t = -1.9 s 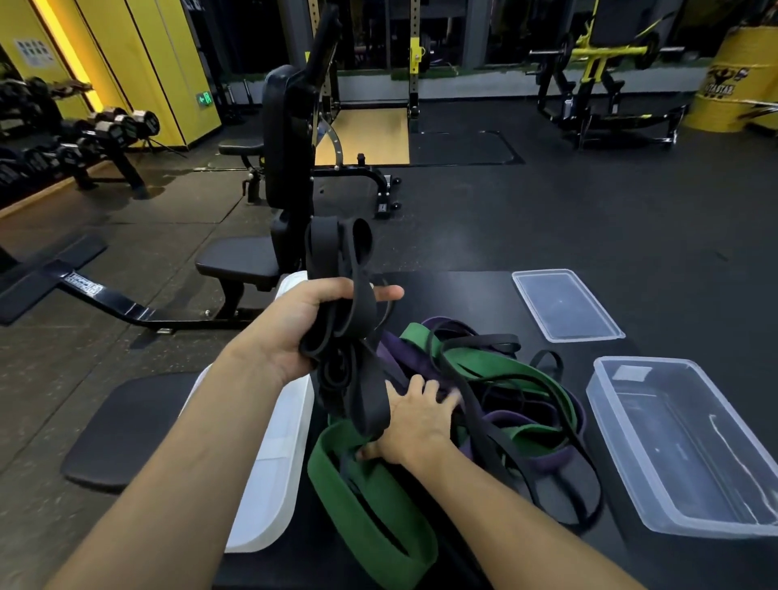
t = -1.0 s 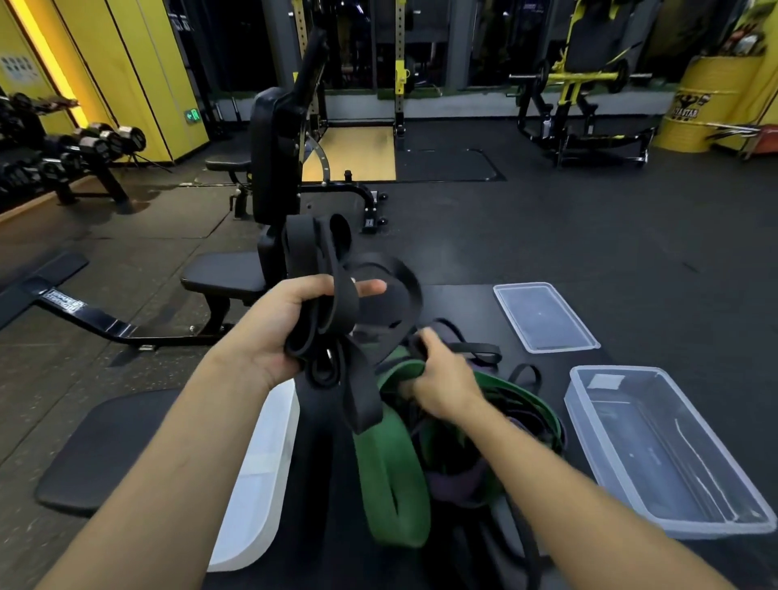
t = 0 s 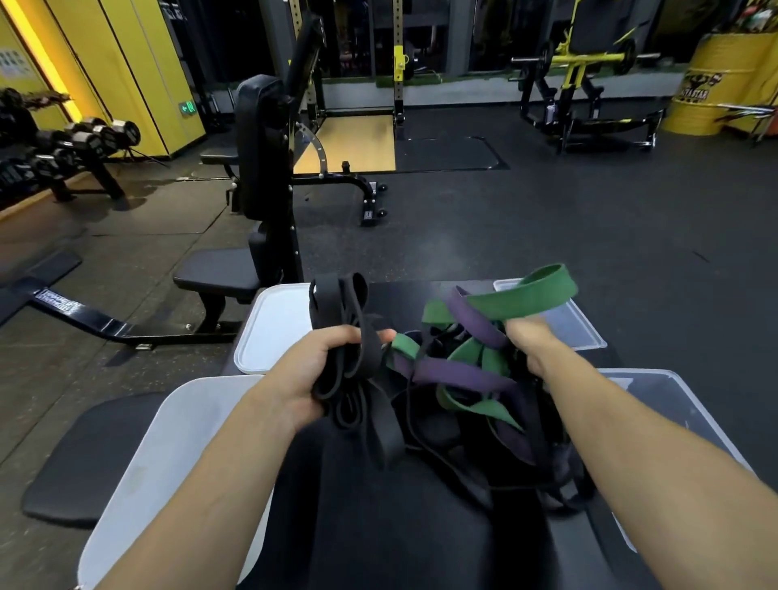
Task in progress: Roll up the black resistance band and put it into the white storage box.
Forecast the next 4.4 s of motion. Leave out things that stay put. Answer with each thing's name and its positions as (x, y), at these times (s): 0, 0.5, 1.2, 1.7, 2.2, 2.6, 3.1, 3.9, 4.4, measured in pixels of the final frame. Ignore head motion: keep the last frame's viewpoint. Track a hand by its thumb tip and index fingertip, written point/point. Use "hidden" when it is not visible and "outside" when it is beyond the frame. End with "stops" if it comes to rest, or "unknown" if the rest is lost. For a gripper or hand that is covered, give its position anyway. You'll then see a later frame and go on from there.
black resistance band: (353, 361) (361, 373) (356, 390) (350, 419) (356, 408) (423, 543) (453, 551) outside (441, 451)
tangled pile of green, purple and black bands: (486, 383) (486, 387) (498, 397) (495, 403) outside stops
left hand: (372, 336)/(400, 339) (383, 353)/(409, 355) (375, 357)/(398, 360) (374, 396)/(400, 398) (395, 408)/(408, 405) outside/(447, 556) (508, 450)/(522, 436) (660, 432)/(742, 557) (375, 187)/(527, 282)
right hand: (486, 308)/(490, 318) (510, 332)/(505, 346) (419, 394)/(417, 365) (426, 453)/(431, 429) (377, 406)/(385, 425) (426, 362)/(389, 409) (424, 202)/(348, 264) unknown

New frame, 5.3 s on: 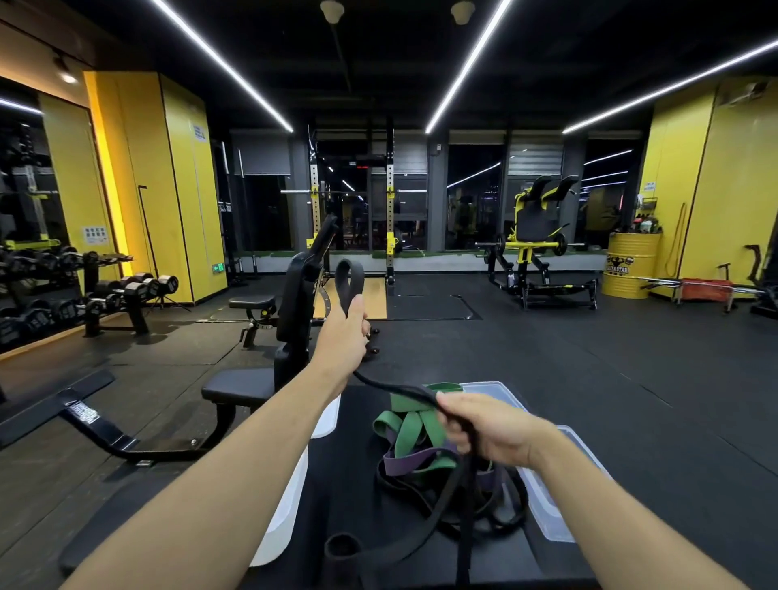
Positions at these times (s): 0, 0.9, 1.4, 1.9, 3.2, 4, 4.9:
black resistance band: (407, 391) (390, 337) (356, 343) (381, 316) (318, 313) (373, 371) (345, 349)
left hand: (357, 298)/(364, 319) (402, 319)/(420, 327) (355, 284)/(351, 306) (394, 308)/(383, 330) (333, 314)/(327, 326) (403, 357)/(399, 367) (347, 308)/(338, 320)
right hand: (429, 397)/(440, 418) (401, 275)/(392, 327) (409, 434)/(429, 436) (387, 347)/(389, 355) (428, 365)/(436, 371) (383, 356)/(387, 321) (428, 436)/(421, 442)

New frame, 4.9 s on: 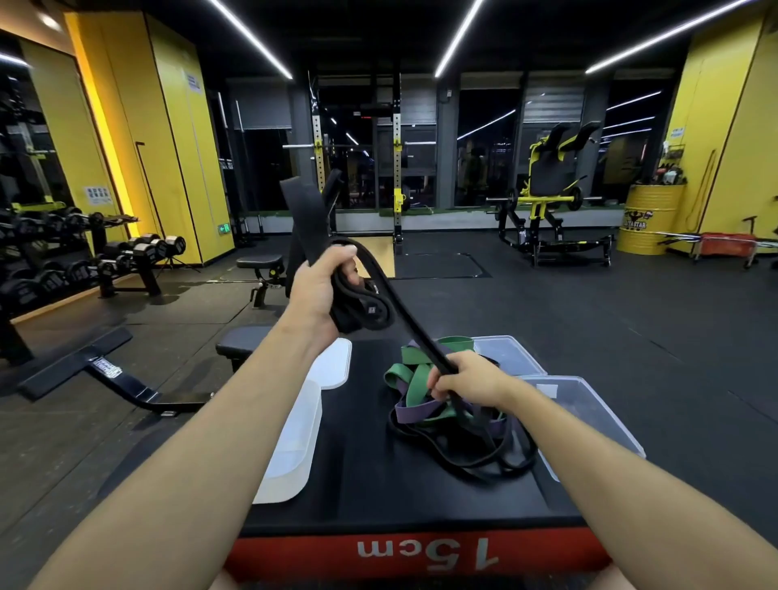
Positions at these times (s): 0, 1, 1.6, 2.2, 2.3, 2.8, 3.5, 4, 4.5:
black resistance band: (355, 298) (373, 376) (383, 343) (384, 352) (381, 359) (374, 368) (361, 414) (362, 456) (388, 462)
left hand: (357, 254)/(347, 266) (373, 387)/(372, 387) (361, 348)/(365, 330) (373, 341)/(385, 330) (375, 350)/(378, 344) (380, 394)/(378, 376) (357, 429)/(358, 405) (354, 453)/(369, 440) (375, 468)/(383, 451)
right hand: (441, 385)/(433, 390) (360, 363)/(375, 379) (362, 393)/(373, 410) (361, 381)/(365, 393) (359, 384)/(362, 396) (368, 420)/(372, 433) (375, 468)/(376, 448) (396, 465)/(386, 454) (398, 473)/(388, 458)

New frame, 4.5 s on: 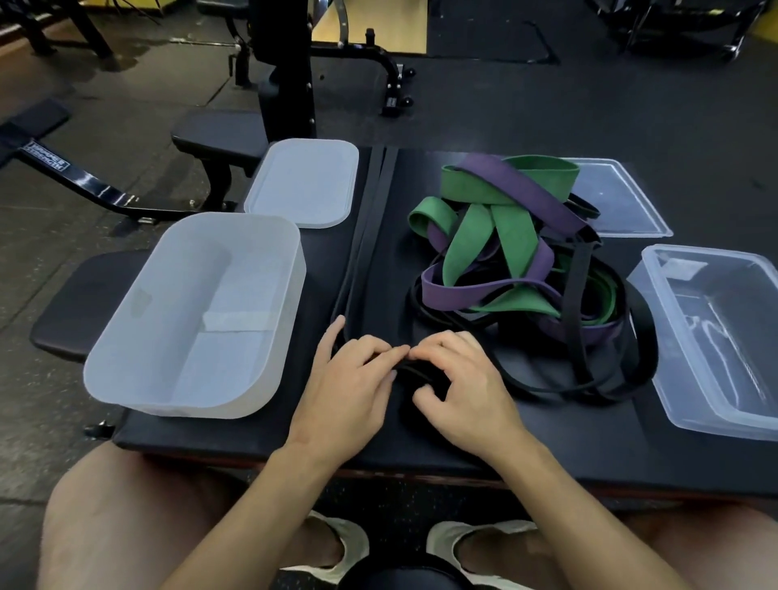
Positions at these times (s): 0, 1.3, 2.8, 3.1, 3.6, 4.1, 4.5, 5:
black resistance band: (407, 365) (409, 381) (415, 373) (413, 373) (414, 372) (407, 378) (410, 374) (424, 390)
left hand: (386, 370)/(400, 346) (394, 391)/(408, 387) (401, 382)/(404, 367) (398, 390)/(405, 369) (395, 385)/(398, 366) (401, 387)/(404, 356) (393, 386)/(403, 364) (405, 400)/(412, 383)
right hand: (423, 385)/(408, 358) (430, 379)/(426, 358) (424, 383)/(429, 366) (422, 385)/(423, 365) (405, 389)/(418, 366) (414, 388)/(410, 351) (418, 389)/(419, 361) (431, 401)/(424, 378)

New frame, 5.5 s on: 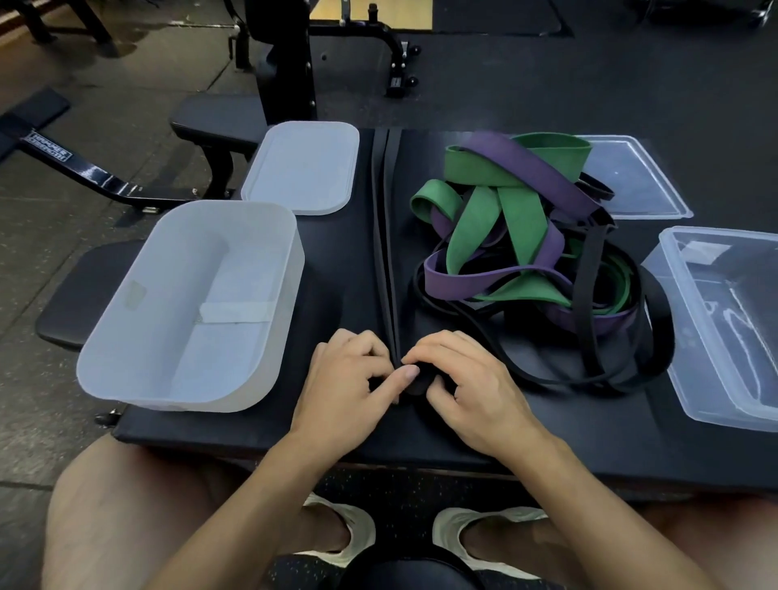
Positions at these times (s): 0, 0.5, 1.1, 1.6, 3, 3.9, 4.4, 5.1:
black resistance band: (421, 378) (420, 376) (413, 372) (407, 366) (416, 369) (418, 379) stops
left hand: (414, 365)/(394, 399) (416, 365)/(385, 396) (400, 356)/(386, 376) (398, 356)/(380, 372) (403, 357)/(388, 374) (409, 374)/(380, 390) (406, 373)/(379, 358) (407, 374)/(383, 383)
right hand: (442, 379)/(409, 358) (396, 392)/(429, 367) (406, 391)/(394, 347) (384, 379)/(419, 362) (390, 385)/(422, 355) (424, 400)/(393, 362) (380, 397)/(433, 376) (415, 397)/(403, 356)

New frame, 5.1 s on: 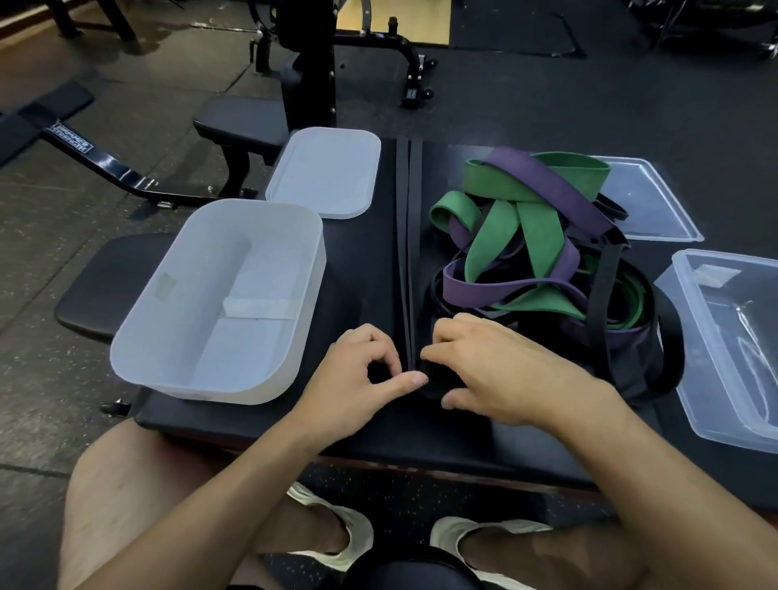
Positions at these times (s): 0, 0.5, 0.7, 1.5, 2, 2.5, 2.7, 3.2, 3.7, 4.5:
left hand: (424, 377)/(400, 385) (434, 366)/(405, 381) (430, 364)/(403, 378) (423, 369)/(397, 384) (422, 360)/(389, 385) (422, 367)/(390, 388) (423, 367)/(392, 388) (415, 360)/(388, 379) (413, 351)/(393, 374) (418, 358)/(392, 378)
right hand: (431, 400)/(420, 360) (410, 423)/(437, 353) (406, 386)/(445, 370) (434, 409)/(410, 351) (430, 414)/(419, 361) (409, 423)/(443, 351) (392, 414)/(453, 386) (412, 411)/(439, 364) (429, 408)/(419, 347) (399, 403)/(442, 372)

